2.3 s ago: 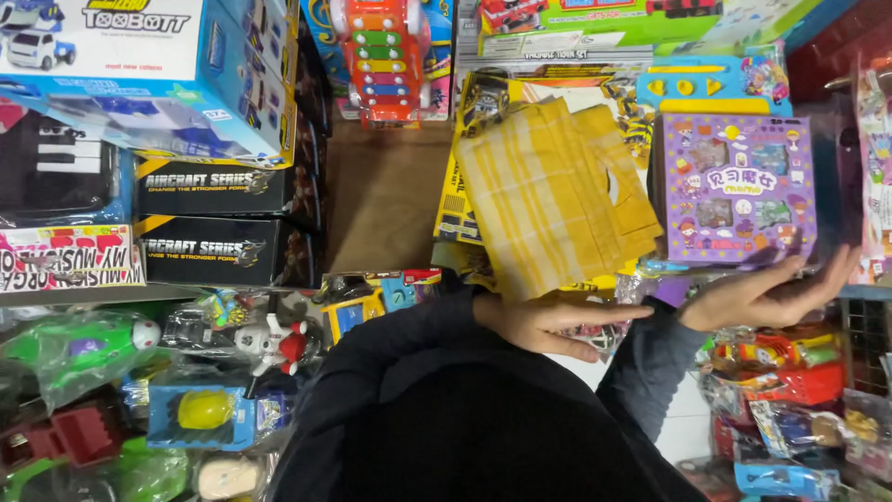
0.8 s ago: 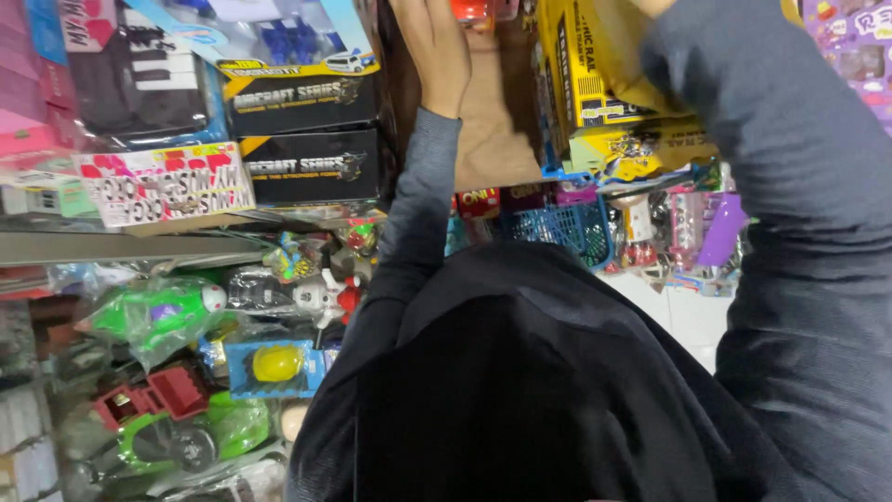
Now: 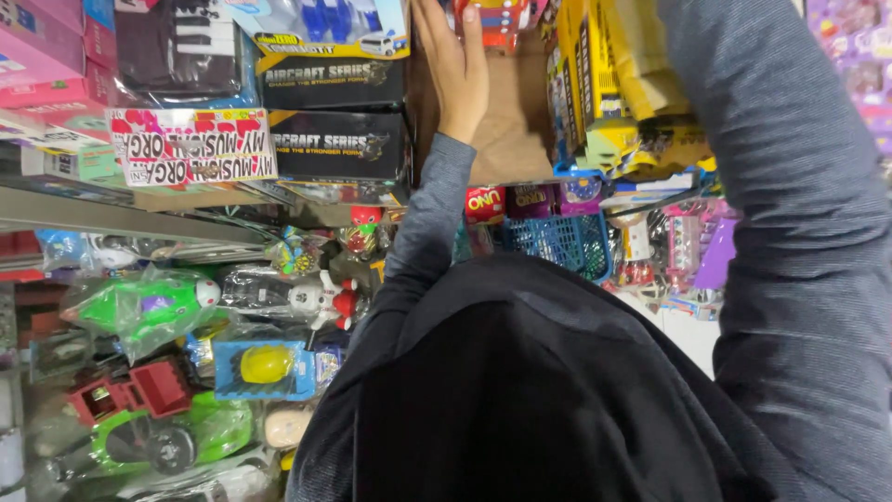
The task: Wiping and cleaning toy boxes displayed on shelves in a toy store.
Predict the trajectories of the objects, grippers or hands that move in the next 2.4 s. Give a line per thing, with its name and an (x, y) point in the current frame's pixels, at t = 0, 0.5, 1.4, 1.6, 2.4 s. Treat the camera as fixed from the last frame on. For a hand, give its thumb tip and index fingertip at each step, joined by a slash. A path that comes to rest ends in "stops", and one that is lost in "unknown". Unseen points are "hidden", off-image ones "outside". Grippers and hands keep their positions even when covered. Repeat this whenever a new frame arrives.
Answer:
xylophone toy in blue and pink pack: (496, 17) (502, 35) (713, 194) (794, 211) outside
left hand: (471, 12)/outside (476, 63)/(438, 27) (582, 210)/(590, 193) (670, 208)/(680, 196) (804, 183)/(815, 108)

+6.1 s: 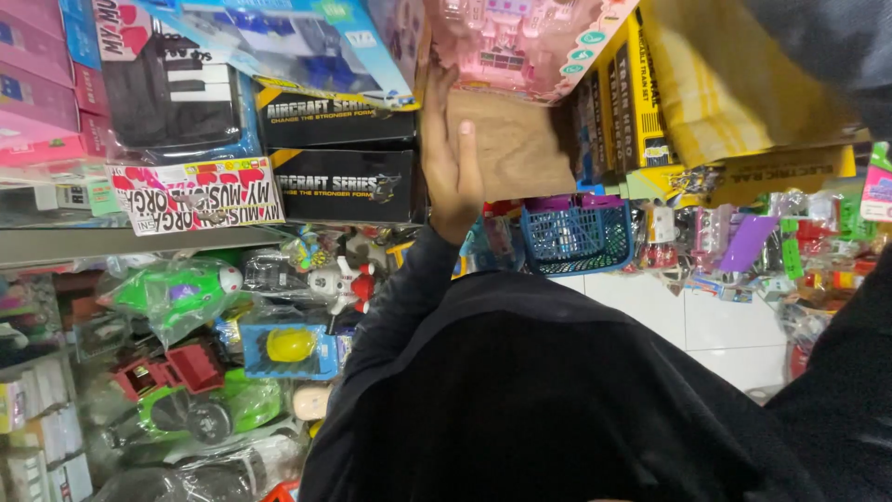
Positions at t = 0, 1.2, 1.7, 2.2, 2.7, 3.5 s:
pink toy cosmetics box: (519, 35) (509, 119) (511, 117) (485, 130) (498, 146) (490, 165)
stack of pink cosmetics boxes: hidden (556, 146) (555, 137) (532, 157) (539, 165) (567, 175)
left hand: (462, 123)/(437, 73) (513, 160)/(453, 91) (544, 139)/(483, 76) (492, 157)/(459, 99) (487, 187)/(459, 124) (460, 274)/(453, 198)

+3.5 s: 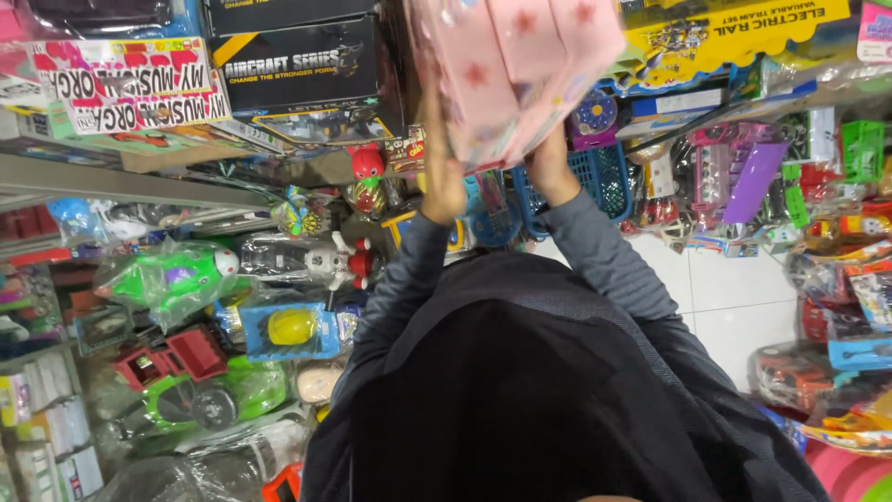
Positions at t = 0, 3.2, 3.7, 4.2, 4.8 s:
pink toy cosmetics box: (471, 70) hidden hidden outside (596, 48)
stack of pink cosmetics boxes: (551, 63) hidden hidden outside outside
left hand: (442, 161)/(431, 91) outside outside (803, 20)/outside (453, 86)/(467, 26)

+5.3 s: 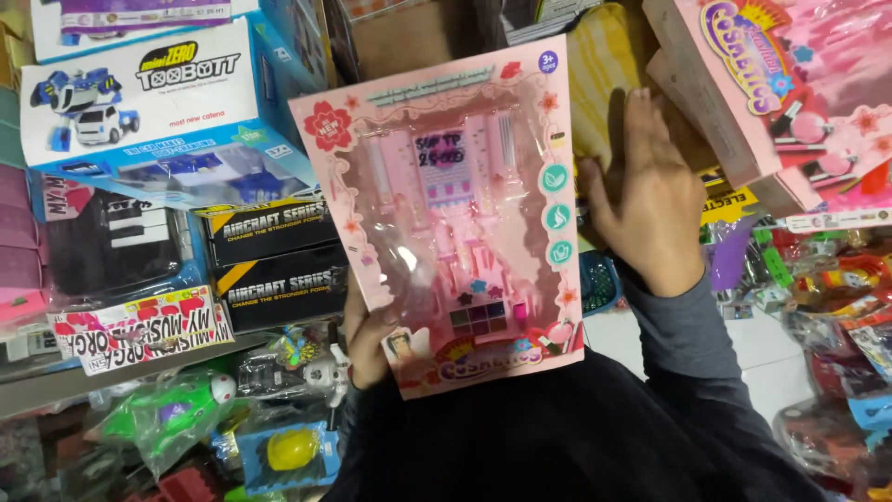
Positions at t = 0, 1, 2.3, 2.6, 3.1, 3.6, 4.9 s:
yellow checked cloth: (602, 77) (633, 116) (556, 266) (552, 271) (578, 276) (708, 276) (553, 324)
pink toy cosmetics box: (449, 223) (465, 210) (492, 287) (491, 280) (489, 279) (485, 273) (538, 301)
left hand: (391, 314)/(372, 243) (408, 294)/(394, 216) (465, 366)/(426, 267) (461, 369)/(428, 273) (453, 373)/(421, 278) (420, 371)/(398, 284) (483, 381)/(453, 284)
right hand: (593, 158)/(641, 89) (667, 179)/(660, 152) (525, 327)/(502, 279) (522, 342)/(482, 305) (611, 322)/(583, 277) (707, 355)/(706, 274) (559, 348)/(517, 326)

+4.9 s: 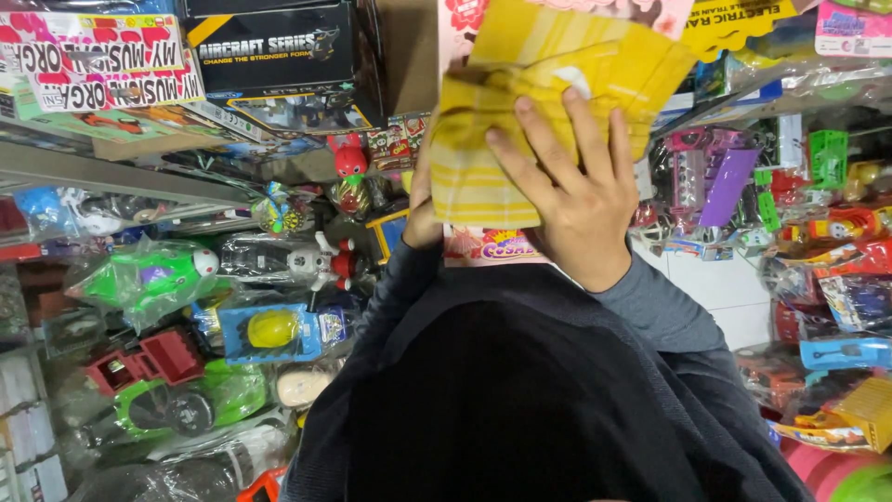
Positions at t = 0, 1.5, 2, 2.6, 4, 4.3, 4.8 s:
yellow checked cloth: (551, 112) (546, 63) (517, 60) (561, 86) (557, 117) (573, 98) (549, 147)
pink toy cosmetics box: (537, 119) (556, 122) (562, 121) (535, 123) (509, 100) (504, 100) (500, 107)
left hand: (465, 196)/(449, 98) (483, 199)/(487, 153) (477, 204)/(483, 140) (466, 203)/(444, 103) (444, 157)/(412, 73) (451, 162)/(416, 75) (440, 147)/(404, 79)
right hand: (551, 155)/(511, 113) (517, 109)/(491, 66) (526, 91)/(484, 47) (555, 124)/(528, 73) (544, 172)/(504, 139) (563, 151)/(539, 105) (555, 191)/(513, 165)

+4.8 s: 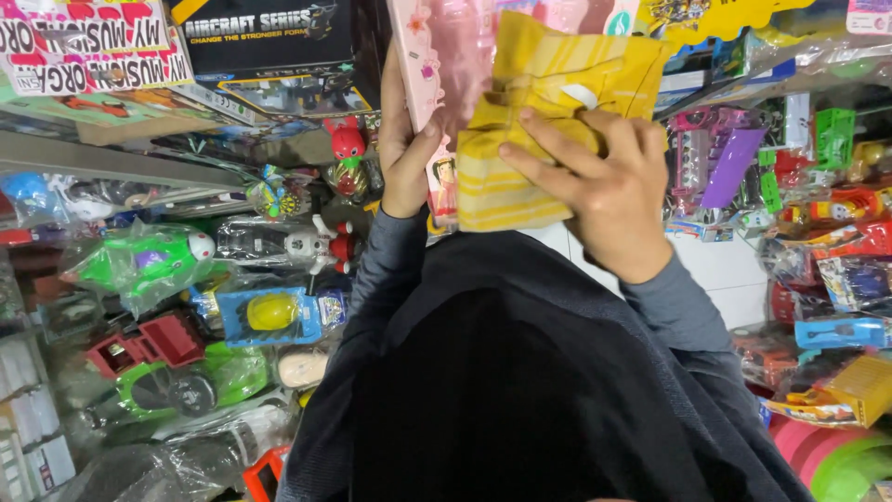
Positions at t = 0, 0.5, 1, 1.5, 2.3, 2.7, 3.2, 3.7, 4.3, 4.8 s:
yellow checked cloth: (555, 119) (561, 126) (544, 94) (544, 155) (582, 126) (637, 37) (547, 64) (593, 55) (592, 127) (608, 43)
pink toy cosmetics box: (502, 77) (504, 79) (521, 78) (508, 69) (486, 71) (550, 113) (550, 97) (545, 104) (492, 65) (548, 167)
left hand: (438, 121)/(399, 46) (451, 128)/(408, 51) (453, 120)/(430, 45) (425, 106)/(385, 34) (428, 151)/(386, 62) (475, 176)/(453, 82) (468, 163)/(456, 99) (471, 162)/(445, 68) (422, 148)/(386, 58) (478, 199)/(474, 108)
right hand: (560, 167)/(515, 138) (565, 178)/(517, 152) (528, 156)/(484, 122) (540, 206)/(497, 189) (592, 167)/(557, 150) (633, 95)/(600, 37) (533, 111)/(500, 77) (575, 104)/(537, 63) (599, 155)/(605, 130) (681, 44)/outside

